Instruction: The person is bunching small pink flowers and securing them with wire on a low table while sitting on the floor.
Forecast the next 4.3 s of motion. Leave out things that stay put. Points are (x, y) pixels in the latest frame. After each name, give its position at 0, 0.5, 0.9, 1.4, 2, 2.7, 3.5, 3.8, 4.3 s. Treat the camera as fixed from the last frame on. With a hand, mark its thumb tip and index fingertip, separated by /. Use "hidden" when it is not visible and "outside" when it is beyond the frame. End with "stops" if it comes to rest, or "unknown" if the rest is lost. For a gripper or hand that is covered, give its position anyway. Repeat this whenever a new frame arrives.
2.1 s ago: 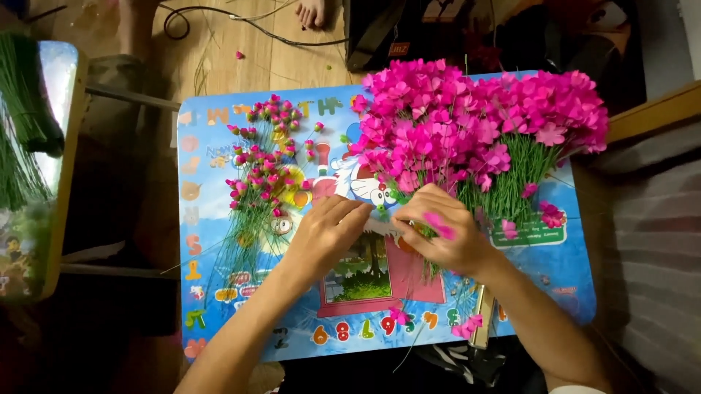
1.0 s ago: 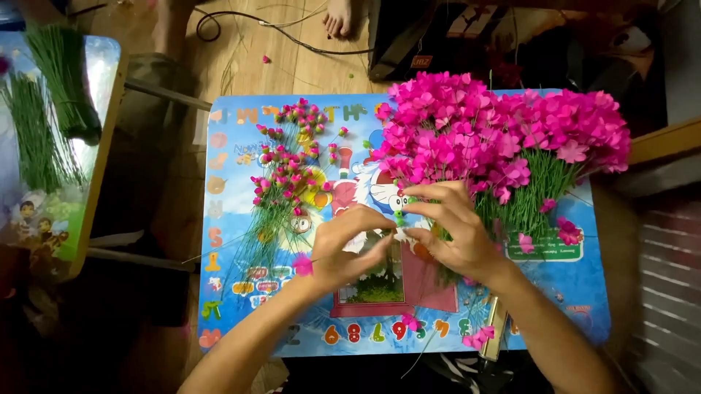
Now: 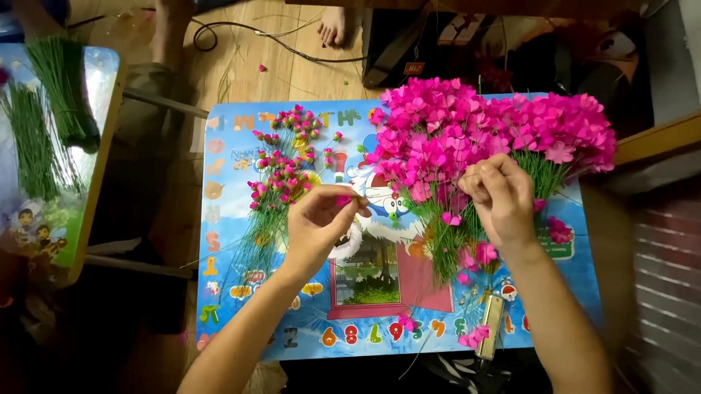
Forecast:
pink flower on green wire stem: (345, 201) (358, 216) (364, 219) (371, 230) (366, 219) (307, 228) (245, 239) stops
pink flower on green wire stem: hidden hidden hidden hidden hidden hidden hidden (508, 174) (497, 160)
left hand: (359, 204)/(358, 193) (372, 219)/(370, 207) (374, 221)/(380, 208) (385, 237)/(379, 230) (374, 227)/(376, 229) (219, 227)/(224, 232) (349, 171)/(349, 156) (354, 154)/(361, 147) (355, 160)/(364, 155)
right hand: (482, 162)/(482, 184) (501, 155)/(499, 183) (505, 154)/(494, 180) (508, 150)/(498, 175) (509, 151)/(500, 177) (437, 214)/(433, 207) (448, 214)/(455, 225) (515, 166)/(522, 183) (518, 136)/(518, 149)

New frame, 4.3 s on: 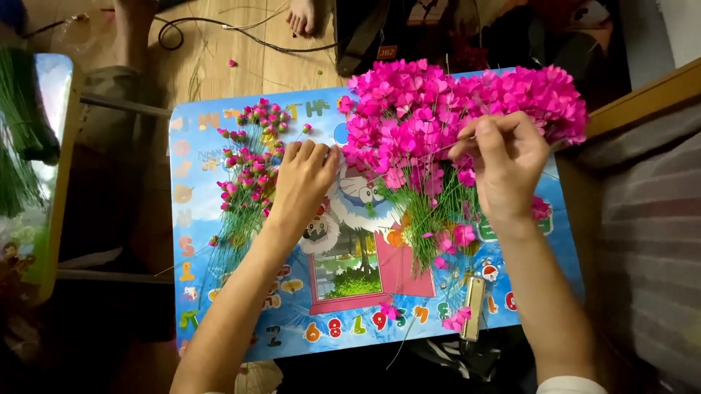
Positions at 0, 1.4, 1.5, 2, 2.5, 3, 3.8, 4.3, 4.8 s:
pink flower on green wire stem: (466, 142) (478, 174) (474, 179) (468, 170) (339, 250) (285, 211) (329, 205) (342, 217) (340, 231)
left hand: (328, 153)/(336, 148) (340, 192)/(344, 195) (339, 193)/(342, 195) (343, 195)/(347, 197) (365, 238)/(363, 220) (342, 212)/(331, 200) (345, 212)/(338, 197) (353, 222)/(349, 209) (349, 235)/(353, 227)
right hand: (484, 117)/(486, 130) (478, 174)/(480, 187) (475, 180)/(475, 191) (473, 169)/(468, 177) (375, 223)/(367, 199) (394, 214)/(386, 207) (450, 162)/(458, 184) (465, 150)/(461, 182) (456, 150)/(451, 182)

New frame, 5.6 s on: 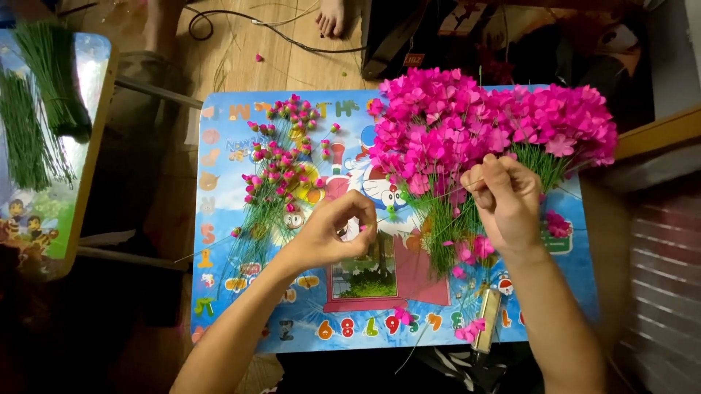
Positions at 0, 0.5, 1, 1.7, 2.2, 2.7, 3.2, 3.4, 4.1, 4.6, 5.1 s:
pink flower on green wire stem: (364, 228) (360, 223) (369, 220) (359, 198) (351, 188) (282, 154) hidden hidden hidden hidden hidden
pink flower on green wire stem: hidden hidden hidden hidden hidden hidden hidden (471, 186) (432, 199) (476, 221) (480, 229)
left hand: (375, 233)/(376, 220) (371, 231)/(354, 236) (375, 223)/(380, 210) (359, 204)/(366, 195) (363, 196)/(355, 182) (277, 155)/(280, 144) (302, 175)/(311, 167) (335, 179)/(341, 164) (392, 221)/(395, 216) (391, 228)/(397, 219) (389, 218)/(397, 211)
right hand: (488, 157)/(479, 189) (487, 158)/(477, 190) (483, 161)/(475, 190) (482, 165)/(470, 192) (496, 163)/(482, 183) (485, 173)/(478, 191) (469, 212)/(462, 210) (488, 183)/(482, 178) (420, 220)/(409, 217) (414, 220)/(404, 216) (410, 219)/(400, 217)

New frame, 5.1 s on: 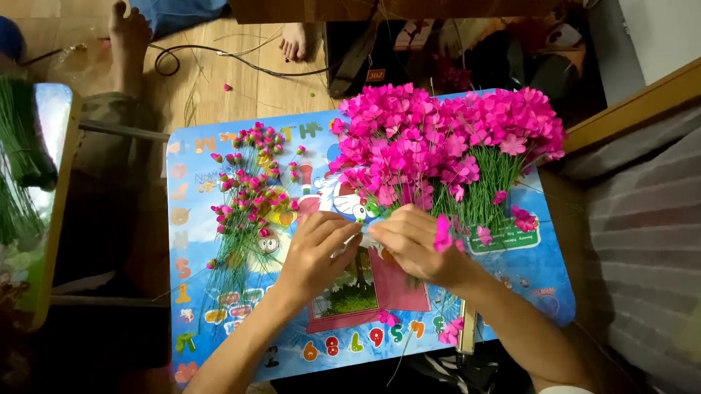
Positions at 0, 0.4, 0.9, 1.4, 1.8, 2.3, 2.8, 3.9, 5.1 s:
pink flower on green wire stem: (444, 233) (254, 236) (237, 232) (313, 214) (329, 222) (330, 223) (336, 227) (332, 228) (259, 196)
left hand: (358, 231)/(363, 223) (344, 225)/(342, 214) (354, 234)/(352, 222) (330, 215)/(324, 207) (342, 224)/(338, 215) (333, 215)/(340, 210) (344, 227)/(349, 220) (349, 228)/(342, 221) (258, 202)/(268, 187)
right hand: (377, 229)/(367, 229) (372, 224)/(358, 211) (373, 228)/(369, 229) (444, 164)/(448, 186) (462, 157)/(468, 186) (464, 164)/(460, 194) (472, 154)/(468, 187) (470, 150)/(462, 184) (410, 200)/(430, 212)

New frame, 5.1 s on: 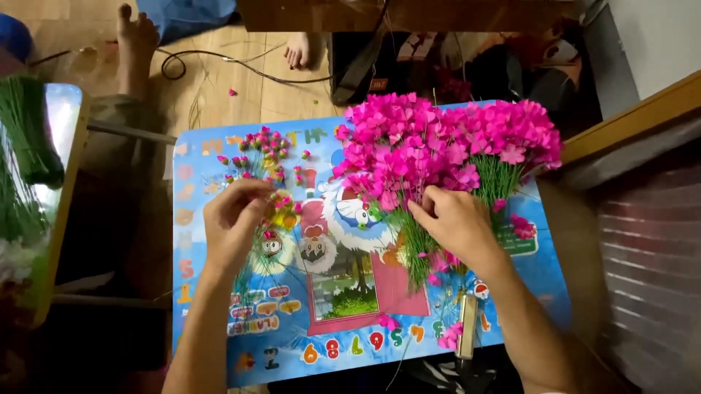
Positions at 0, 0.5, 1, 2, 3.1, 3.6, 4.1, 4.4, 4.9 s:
pink flower on green wire stem: hidden hidden (442, 163) (460, 241) (303, 242) (299, 244) (299, 244) (301, 241) (280, 214)
left hand: (265, 202)/(275, 188) (331, 219)/(333, 207) (360, 230)/(364, 218) (352, 223)/(355, 225) (351, 243)/(352, 230) (353, 242)/(354, 230) (353, 241)/(354, 229) (352, 239)/(353, 226) (328, 219)/(326, 213)
right hand: (411, 204)/(431, 217) (414, 205)/(430, 217) (440, 169)/(444, 188) (383, 233)/(374, 229) (393, 257)/(392, 250) unknown

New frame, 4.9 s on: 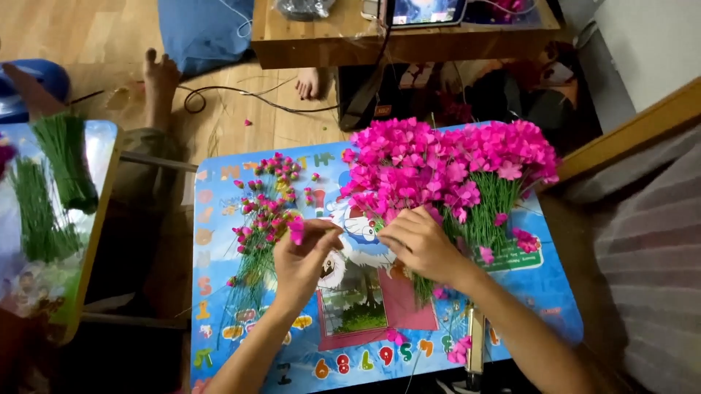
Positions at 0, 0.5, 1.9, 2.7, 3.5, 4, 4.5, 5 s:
pink flower on green wire stem: (296, 229) (319, 221) (336, 242) (343, 249) (344, 250) (337, 240) (319, 218) (293, 212)
left hand: (339, 232)/(338, 227) (336, 223)/(329, 213) (352, 244)/(350, 235) (356, 256)/(358, 246) (357, 253)/(358, 250) (343, 240)/(350, 239) (311, 219)/(321, 205) (299, 210)/(304, 200)
right hand: (382, 238)/(383, 238) (432, 206)/(432, 226) (464, 184)/(462, 230) (466, 178)/(458, 222) (457, 181)/(450, 223) (457, 182)/(448, 223) (439, 196)/(427, 230) (388, 234)/(398, 230)

